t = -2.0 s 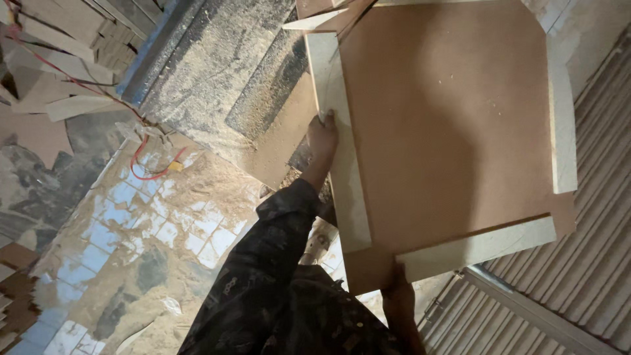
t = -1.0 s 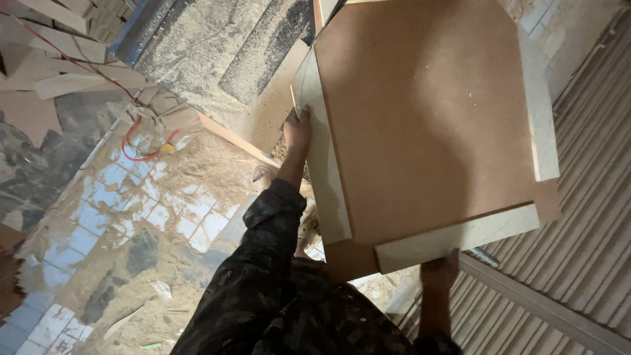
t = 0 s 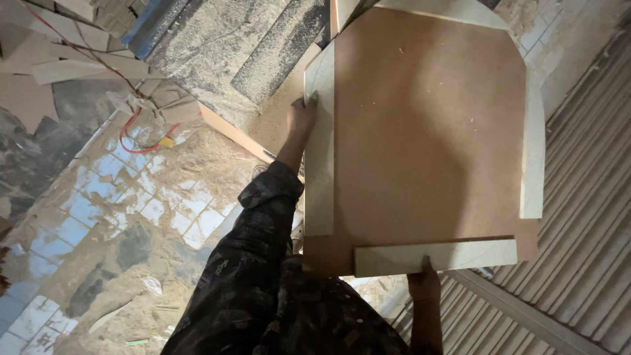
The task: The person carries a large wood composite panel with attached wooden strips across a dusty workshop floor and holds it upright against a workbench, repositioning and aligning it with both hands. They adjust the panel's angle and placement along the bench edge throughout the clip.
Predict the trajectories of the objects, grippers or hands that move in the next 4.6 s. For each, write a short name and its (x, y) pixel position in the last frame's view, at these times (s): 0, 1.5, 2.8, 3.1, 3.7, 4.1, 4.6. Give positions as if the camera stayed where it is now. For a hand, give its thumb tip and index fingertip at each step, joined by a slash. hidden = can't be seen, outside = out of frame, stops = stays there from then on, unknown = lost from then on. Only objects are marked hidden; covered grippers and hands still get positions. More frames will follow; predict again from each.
brown wood panel with pale edge strips: (427, 133) (457, 108) (433, 142) (437, 139) (433, 140) (440, 125) (432, 137)
left hand: (320, 86)/(314, 98) (353, 43)/(345, 61) (306, 125)/(300, 126) (306, 121)/(299, 127) (303, 111)/(296, 120) (320, 78)/(313, 91) (307, 89)/(298, 101)
right hand: (429, 255)/(424, 244) (443, 224)/(439, 217) (427, 264)/(426, 261) (425, 261)/(420, 252) (411, 264)/(404, 255) (416, 243)/(408, 237) (395, 264)/(385, 258)

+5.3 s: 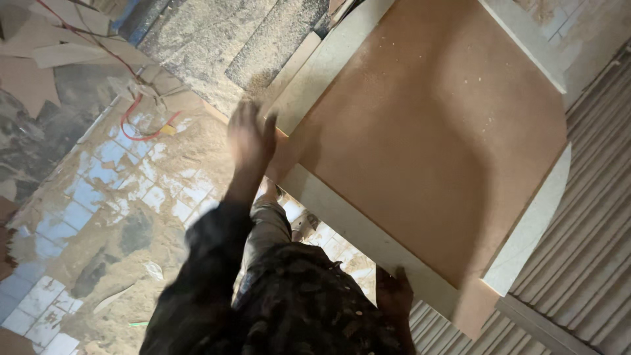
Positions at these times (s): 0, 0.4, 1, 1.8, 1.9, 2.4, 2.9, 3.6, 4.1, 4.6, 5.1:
brown wood panel with pale edge strips: (430, 133) (426, 130) (427, 121) (475, 83) (491, 75) (492, 91) (448, 143) (427, 129) (425, 126) (422, 131) (422, 135)
left hand: (274, 113)/(258, 104) (306, 180)/(303, 178) (301, 162)/(297, 162) (336, 101)/(335, 112) (354, 79)/(348, 92) (377, 74)/(367, 70) (315, 161)/(316, 168) (310, 147)/(308, 150) (303, 142)/(303, 148) (300, 127)/(297, 137) (308, 143)/(304, 143)
right hand: (403, 267)/(392, 256) (398, 258)/(385, 247) (384, 256)/(372, 249) (394, 214)/(401, 204) (410, 197)/(411, 189) (447, 214)/(444, 202) (525, 321)/(525, 312) (496, 269)/(485, 269) (484, 272)/(473, 273) (459, 274)/(450, 270) (418, 279)/(437, 272)

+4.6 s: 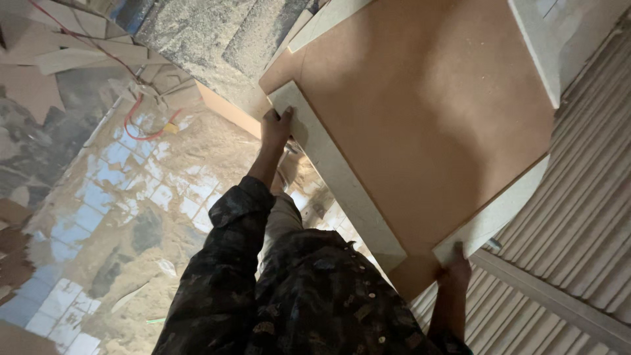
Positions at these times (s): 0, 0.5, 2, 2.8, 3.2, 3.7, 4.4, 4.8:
brown wood panel with pale edge strips: (414, 99) (414, 104) (442, 69) (430, 85) (429, 96) (425, 105) (428, 88) (438, 78)
left hand: (293, 103)/(291, 114) (302, 118)/(299, 120) (334, 40)/(323, 54) (314, 69)/(307, 71) (310, 68)/(307, 82) (310, 55)/(304, 72) (313, 86)/(307, 79) (327, 64)/(322, 70)
right hand: (462, 241)/(453, 239) (422, 250)/(440, 242) (451, 206)/(443, 206) (437, 226)/(432, 224) (476, 221)/(461, 210) (443, 223)/(441, 219) (425, 219)/(418, 212) (428, 206)/(423, 202)

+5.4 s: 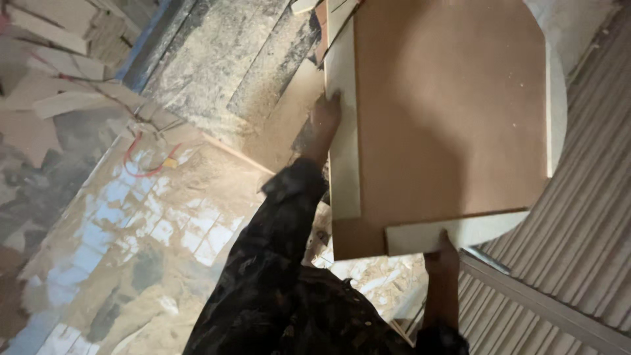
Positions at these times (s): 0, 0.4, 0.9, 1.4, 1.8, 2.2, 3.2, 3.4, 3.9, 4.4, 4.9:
brown wood panel with pale edge strips: (449, 104) (434, 133) (432, 136) (444, 117) (439, 128) (434, 135) (433, 126) (435, 122) (432, 126) (432, 130) (423, 137)
left hand: (342, 79)/(326, 85) (318, 117)/(315, 123) (312, 162)/(304, 170) (327, 119)/(320, 117) (317, 138)/(311, 125) (311, 130)/(305, 137) (293, 133)/(288, 144) (298, 118)/(294, 130) (294, 110)/(288, 120) (289, 90)/(283, 97) (334, 237)/(345, 209)
right hand: (448, 227)/(442, 220) (437, 262)/(429, 252) (422, 263)/(415, 254) (426, 237)/(417, 229) (419, 256)/(412, 247) (429, 262)/(415, 251) (421, 256)/(408, 249) (422, 246)/(409, 239) (417, 254)/(401, 246) (405, 269)/(397, 261) (388, 276)/(388, 261)

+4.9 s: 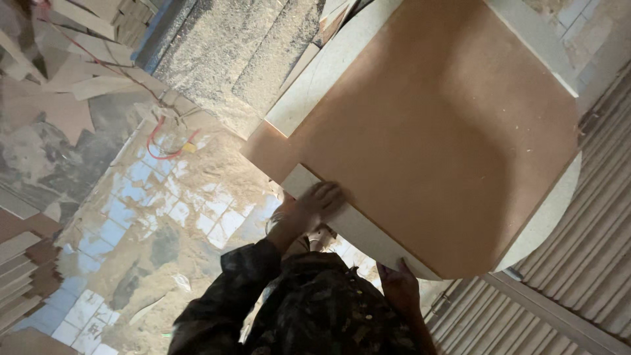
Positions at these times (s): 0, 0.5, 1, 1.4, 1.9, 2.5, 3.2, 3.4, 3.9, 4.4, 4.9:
brown wood panel with pale edge strips: (434, 128) (434, 122) (439, 120) (451, 106) (476, 70) (483, 78) (428, 123) (427, 132) stops
left hand: (332, 224)/(345, 197) (321, 201)/(338, 183) (322, 190)/(340, 171) (329, 181)/(347, 157) (351, 136)/(378, 112) (374, 138)/(388, 111) (315, 204)/(306, 192) (333, 194)/(330, 195) (327, 170)/(327, 171) (325, 159)/(323, 161) (321, 146)/(319, 147)
right hand: (389, 270)/(390, 255) (393, 252)/(382, 246) (383, 249)/(371, 244) (392, 235)/(387, 230) (425, 194)/(422, 184) (447, 199)/(436, 193) (522, 241)/(508, 232) (523, 234)/(511, 229) (499, 235)/(489, 220) (493, 238)/(485, 226) (477, 239)/(470, 229)

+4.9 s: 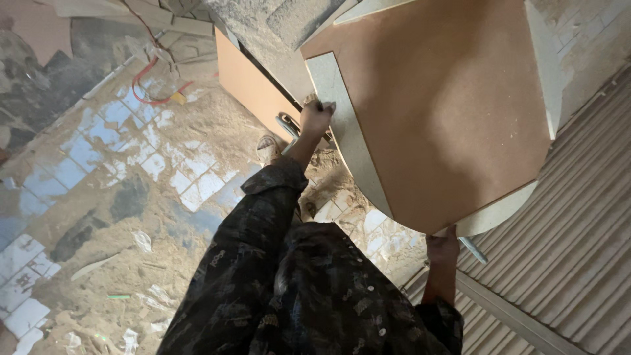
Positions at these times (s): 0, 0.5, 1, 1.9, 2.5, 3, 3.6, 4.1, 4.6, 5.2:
brown wood panel with pale edge strips: (436, 106) (432, 111) (435, 103) (475, 68) (462, 83) (442, 105) (445, 101) (447, 100) (463, 83) (465, 87)
left hand: (338, 99)/(334, 101) (336, 105)/(332, 112) (341, 94)/(336, 99) (387, 29)/(373, 37) (370, 48)/(356, 46) (347, 67)/(344, 71) (355, 39)/(343, 49) (347, 72)/(340, 78) (366, 45)/(356, 48) (376, 26)/(368, 28)
right hand: (459, 217)/(452, 209) (450, 224)/(442, 217) (444, 219)/(434, 213) (467, 185)/(462, 178) (462, 207)/(453, 196) (449, 230)/(440, 221) (424, 219)/(415, 215) (410, 218)/(399, 217) (426, 205)/(415, 202) (435, 191)/(426, 188)

